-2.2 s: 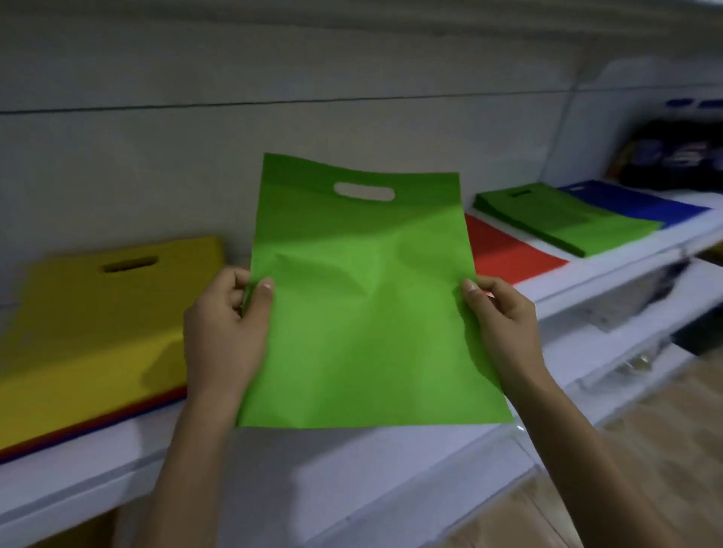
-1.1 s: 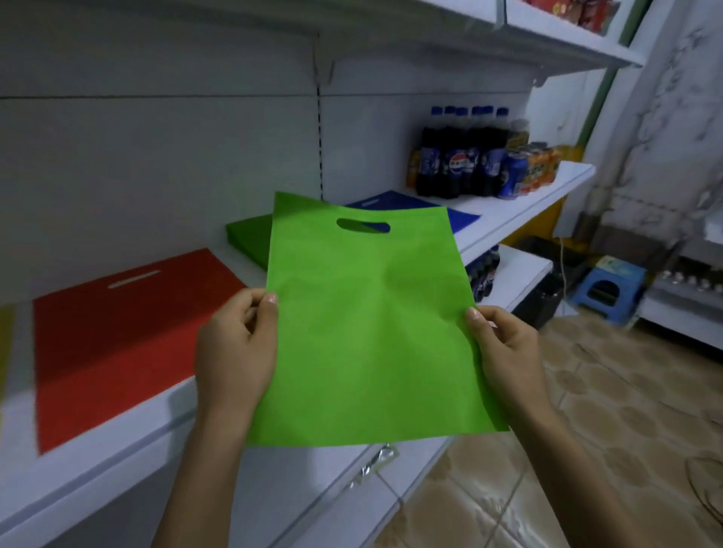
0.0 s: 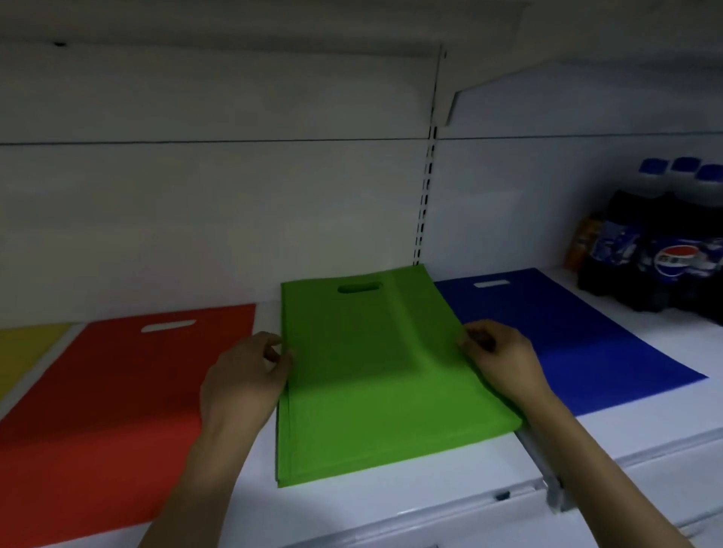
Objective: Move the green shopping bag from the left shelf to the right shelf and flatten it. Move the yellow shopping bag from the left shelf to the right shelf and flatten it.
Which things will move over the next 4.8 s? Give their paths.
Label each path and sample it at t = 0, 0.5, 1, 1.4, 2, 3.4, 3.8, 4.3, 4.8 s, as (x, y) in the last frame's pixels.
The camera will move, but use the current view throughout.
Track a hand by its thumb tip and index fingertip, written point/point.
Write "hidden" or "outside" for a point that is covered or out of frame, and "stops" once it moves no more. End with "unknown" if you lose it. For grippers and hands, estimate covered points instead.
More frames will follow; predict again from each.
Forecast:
green shopping bag: (382, 364) (374, 363) (373, 360) (369, 355) (387, 308) stops
left hand: (290, 346)/(288, 344) (293, 347)/(286, 340) (308, 362)/(297, 344) (304, 349)/(285, 343) outside unknown
right hand: (460, 337)/(458, 332) (451, 342)/(454, 324) (448, 351)/(449, 337) (450, 341)/(449, 330) (166, 446)/(163, 369) unknown

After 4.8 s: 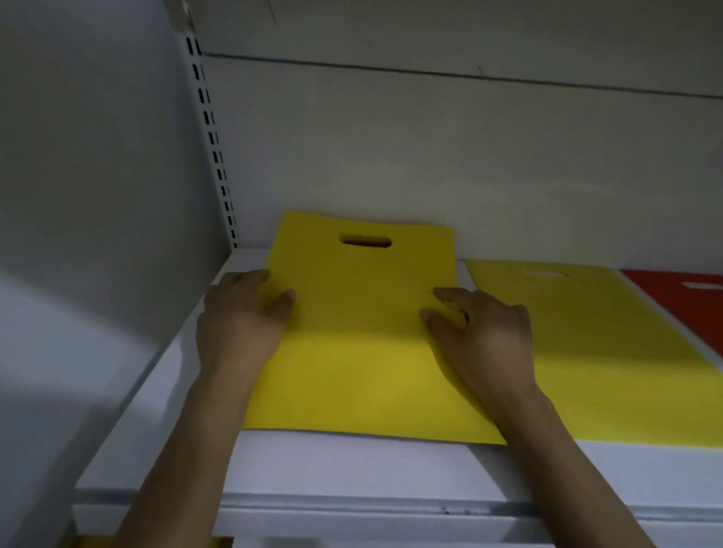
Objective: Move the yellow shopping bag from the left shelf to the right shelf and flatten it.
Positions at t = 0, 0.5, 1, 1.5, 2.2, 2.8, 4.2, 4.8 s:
yellow shopping bag: (364, 328) (399, 314) (625, 332) (597, 346) (582, 345) stops
yellow shopping bag: hidden hidden (313, 312) (313, 312) (313, 312) (313, 312) (358, 326) (372, 310)
left hand: (287, 291)/(262, 266) (290, 255)/(305, 244) (532, 301)/(524, 287) (521, 332)/(500, 317) (507, 333)/(494, 317) (586, 280)/(522, 262) (275, 294)/(263, 281) (274, 261)/(290, 247)
right hand: (428, 310)/(438, 292) (503, 281)/(487, 268) outside/(709, 283) (674, 329)/(662, 313) (662, 334)/(652, 326) (676, 294)/(663, 270) (425, 308)/(442, 318) (463, 282)/(461, 258)

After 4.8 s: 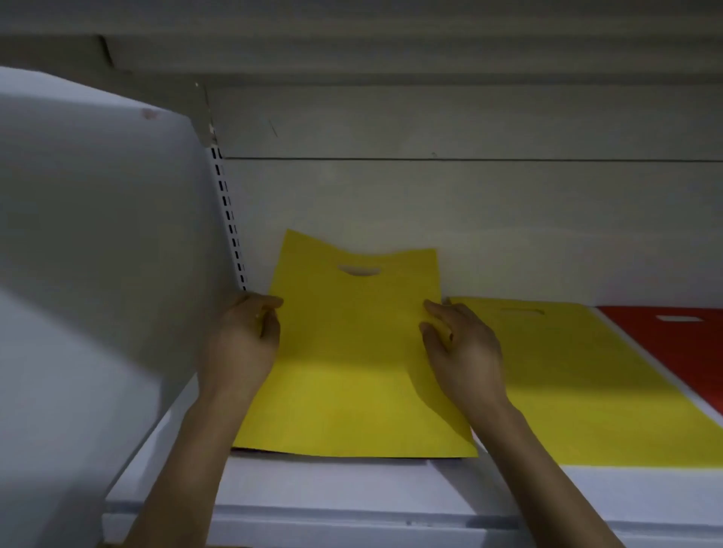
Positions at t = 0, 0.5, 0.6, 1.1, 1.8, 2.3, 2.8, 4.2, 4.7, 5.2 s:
yellow shopping bag: (356, 350) (550, 350) (572, 353) (557, 382) (557, 381) stops
yellow shopping bag: hidden (339, 360) (339, 360) (339, 360) (339, 360) (339, 360) (339, 360) (339, 360) (350, 364) (358, 357)
left hand: (271, 312)/(284, 299) (475, 307)/(469, 286) (500, 311)/(488, 289) (499, 363)/(476, 347) (500, 374)/(480, 370) (492, 364)/(481, 355) (522, 356)/(521, 346) (297, 340)/(257, 318) (297, 338)/(266, 321) (276, 306)/(275, 311)
right hand: (427, 323)/(427, 303) (643, 320)/(641, 294) (665, 324)/(659, 301) (634, 359)/(627, 343) (638, 375)/(637, 372) (639, 374)/(633, 368) (700, 368)/(685, 363) (401, 340)/(424, 322) (410, 338)/(419, 345) (439, 316)/(428, 299)

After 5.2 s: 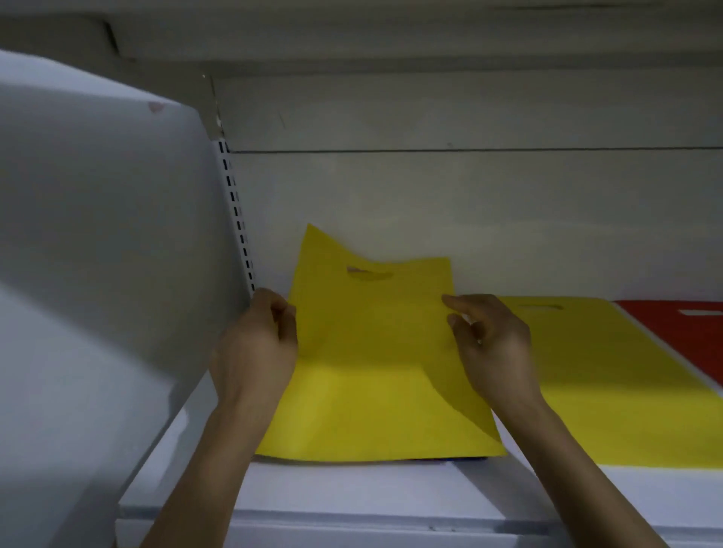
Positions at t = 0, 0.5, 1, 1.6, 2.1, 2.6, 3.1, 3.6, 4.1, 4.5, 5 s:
yellow shopping bag: (375, 356) (586, 356) (586, 378) (589, 377) (591, 377) (591, 377) (591, 377) (591, 377) (591, 377) hidden hidden
yellow shopping bag: hidden (362, 357) (362, 357) (362, 357) (362, 357) (362, 357) (362, 357) (356, 360) (377, 355) (573, 363) (612, 379)
left hand: (290, 304)/(288, 308) (495, 319)/(499, 316) (485, 373)/(494, 357) (524, 356)/(503, 341) (552, 355)/(521, 350) (404, 308)/(388, 293) (306, 339)/(274, 323) (297, 336)/(283, 315) (295, 312)/(307, 293) (487, 318)/(486, 293) (533, 366)/(502, 340)
right hand: (458, 313)/(446, 295) (694, 306)/(673, 292) (675, 353)/(657, 347) (668, 378)/(651, 366) (664, 367)/(663, 336) (500, 340)/(502, 310) (402, 342)/(437, 316) (406, 347)/(434, 353) (452, 317)/(454, 293) (642, 315)/(638, 300) (662, 353)/(656, 329)

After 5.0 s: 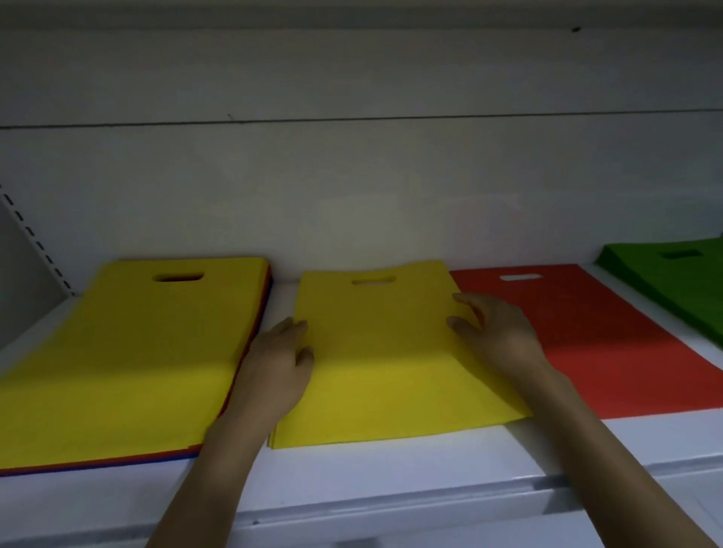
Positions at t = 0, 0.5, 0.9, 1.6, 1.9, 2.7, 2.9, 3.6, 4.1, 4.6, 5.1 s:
yellow shopping bag: (136, 356) (136, 356) (136, 356) (136, 356) (136, 356) (110, 342) (150, 329) (381, 349) stops
left hand: (307, 348)/(301, 322) (304, 352)/(298, 334) (273, 293)/(268, 257) (57, 335)/(48, 314) (61, 343)/(51, 340) (1, 312)/(10, 314) (31, 272)/(43, 277) (294, 329)/(286, 338) (324, 348)/(296, 354) (315, 297)/(292, 286) (84, 314)/(65, 288)
right hand: (450, 321)/(454, 298) (453, 335)/(460, 326) (453, 281)/(447, 271) (190, 325)/(238, 293) (195, 341)/(247, 316) (201, 323)/(209, 299) (271, 307)/(273, 283) (453, 333)/(453, 318) (448, 344)/(453, 335) (436, 293)/(440, 286) (219, 303)/(223, 299)

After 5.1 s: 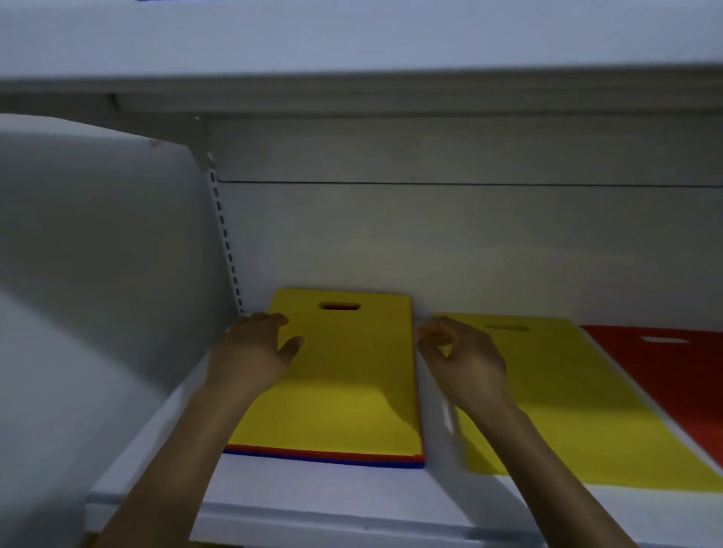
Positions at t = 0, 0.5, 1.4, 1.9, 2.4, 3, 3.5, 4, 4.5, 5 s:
yellow shopping bag: (333, 371) (333, 371) (323, 362) (501, 358) (550, 394) (545, 395) (534, 394) stops
left hand: (302, 330)/(279, 307) (277, 354)/(244, 341) (248, 332)/(253, 334) (412, 311)/(412, 312) (457, 366)/(456, 374) (458, 358)/(449, 367) (407, 311)/(390, 296) (296, 340)/(274, 311) (279, 345)/(259, 346) (272, 342)/(260, 325)
right hand: (413, 334)/(411, 331) (375, 362)/(403, 341) (390, 356)/(385, 333) (584, 347)/(587, 322) (607, 380)/(603, 356) (604, 389)/(600, 376) (487, 334)/(490, 311) (364, 351)/(392, 325) (367, 363)/(406, 339) (378, 361)/(391, 369)

